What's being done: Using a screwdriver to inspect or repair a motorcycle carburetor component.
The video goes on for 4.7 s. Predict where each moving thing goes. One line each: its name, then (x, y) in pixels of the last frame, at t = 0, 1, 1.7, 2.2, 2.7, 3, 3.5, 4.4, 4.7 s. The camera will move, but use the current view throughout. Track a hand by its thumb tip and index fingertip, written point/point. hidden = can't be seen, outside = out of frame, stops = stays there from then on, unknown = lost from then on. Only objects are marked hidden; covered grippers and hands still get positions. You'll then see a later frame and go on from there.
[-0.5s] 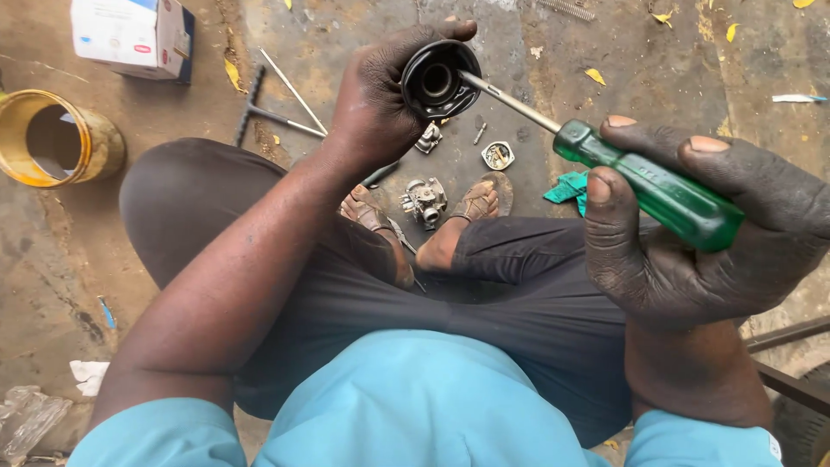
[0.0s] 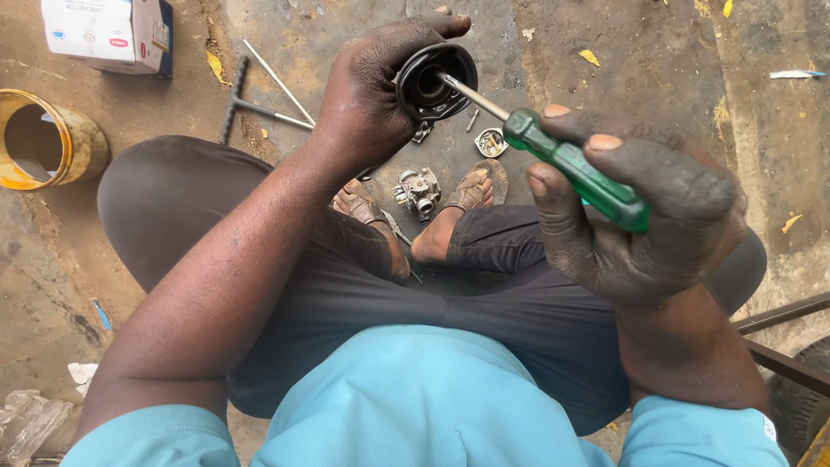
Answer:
green-handled screwdriver: (547, 149) (535, 154) (514, 141) (494, 133) (494, 142) (563, 169) (697, 109) hidden hidden
black carburetor diaphragm with slide: (436, 82) (432, 80) (431, 81) (428, 81) (433, 80) (442, 84) (467, 122) (504, 157) (510, 158)
left hand: (459, 90)/(455, 44) (458, 85)/(454, 30) (458, 93)/(452, 34) (455, 92)/(443, 53) (459, 93)/(447, 65) (470, 96)/(468, 41) (500, 148)/(502, 104) (513, 183)/(535, 70) (516, 183)/(536, 86)
right hand: (539, 167)/(607, 137) (515, 169)/(577, 149) (489, 171)/(539, 145) (484, 168)/(516, 150) (485, 168)/(513, 149) (556, 189)/(626, 141) (646, 92)/(665, 67) (522, 111)/(516, 80) (532, 158)/(527, 132)

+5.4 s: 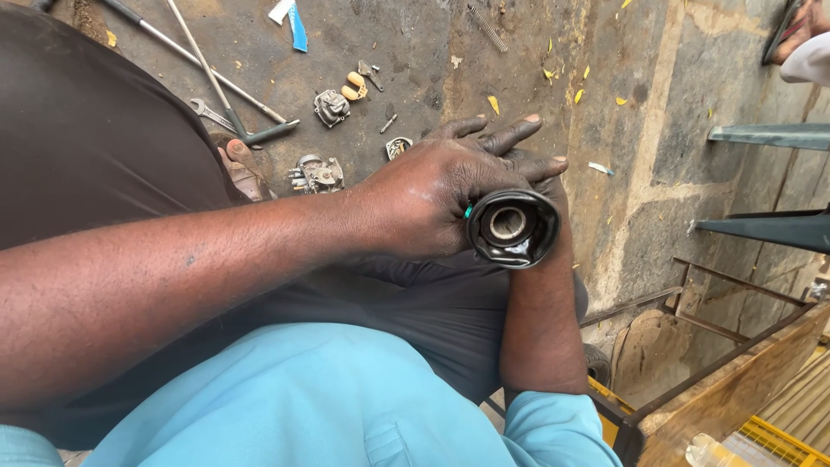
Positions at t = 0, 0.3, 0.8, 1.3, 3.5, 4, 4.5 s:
black carburetor diaphragm with slide: (511, 227) (511, 228) (509, 237) (488, 115) (438, 147) (436, 156) (432, 154)
left hand: (505, 238)/(561, 181) (506, 241)/(553, 193) (504, 251)/(549, 214) (510, 170)/(506, 85) unknown
right hand: (472, 222)/(468, 200) (498, 196)/(493, 170) (494, 197)/(487, 171) (505, 165)/(506, 143) (442, 158)/(446, 143) (441, 166)/(445, 151) (426, 160)/(443, 142)

